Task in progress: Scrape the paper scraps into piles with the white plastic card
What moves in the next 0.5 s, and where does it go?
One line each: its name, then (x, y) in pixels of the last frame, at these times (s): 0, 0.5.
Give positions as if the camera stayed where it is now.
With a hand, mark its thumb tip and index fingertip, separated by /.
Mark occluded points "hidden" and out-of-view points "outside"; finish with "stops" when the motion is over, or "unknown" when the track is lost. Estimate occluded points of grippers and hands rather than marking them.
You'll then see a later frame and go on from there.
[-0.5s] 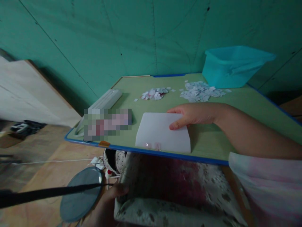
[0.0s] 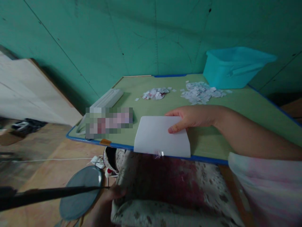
white plastic card: (162, 136) (157, 114)
right hand: (168, 134)/(162, 130) (165, 112)/(159, 106)

